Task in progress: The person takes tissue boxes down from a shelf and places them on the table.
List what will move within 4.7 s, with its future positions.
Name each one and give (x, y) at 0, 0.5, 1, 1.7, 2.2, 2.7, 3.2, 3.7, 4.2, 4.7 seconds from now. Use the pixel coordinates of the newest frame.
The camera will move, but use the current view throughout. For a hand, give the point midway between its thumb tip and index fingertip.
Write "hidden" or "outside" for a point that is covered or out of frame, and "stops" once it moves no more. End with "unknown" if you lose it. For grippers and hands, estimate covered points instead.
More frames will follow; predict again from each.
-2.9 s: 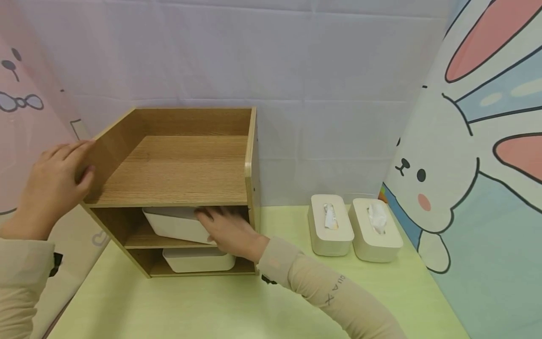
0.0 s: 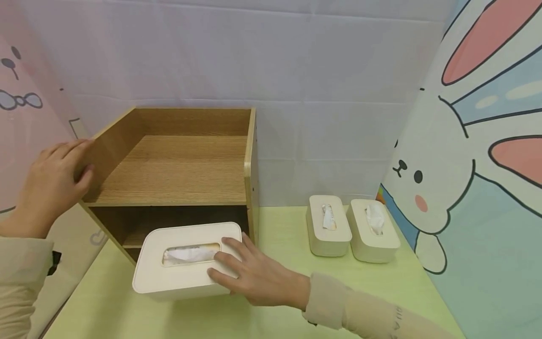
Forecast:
cream tissue box: (189, 259) (210, 275) (248, 279) (290, 278) (299, 266) (297, 260) (295, 256) (292, 255) (289, 251) (287, 243)
right hand: (216, 279) (242, 292) (274, 300) (310, 304) (316, 291) (307, 282) (301, 278) (295, 278) (290, 276) (286, 269)

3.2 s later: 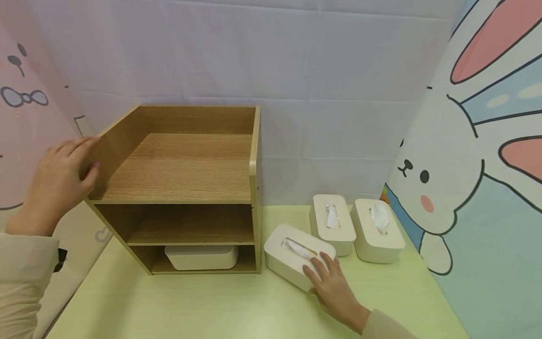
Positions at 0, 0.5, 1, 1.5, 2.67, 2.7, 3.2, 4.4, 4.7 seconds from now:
cream tissue box: (299, 256) (296, 254) (293, 250) (291, 242) (288, 231) (288, 230) (287, 223) stops
right hand: (304, 278) (299, 278) (293, 275) (289, 268) (284, 248) (283, 247) (278, 238) (273, 242) (268, 252)

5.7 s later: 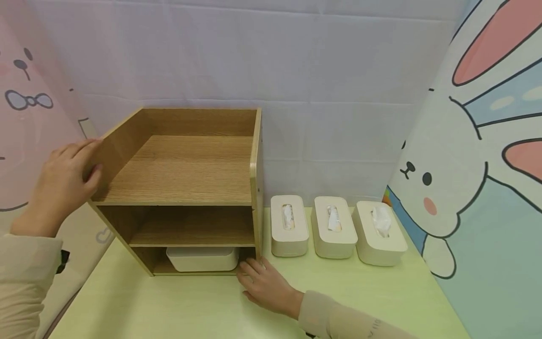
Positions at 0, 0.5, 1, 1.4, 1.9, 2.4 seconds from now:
right hand: (240, 284) (222, 272) (214, 261) (214, 258) stops

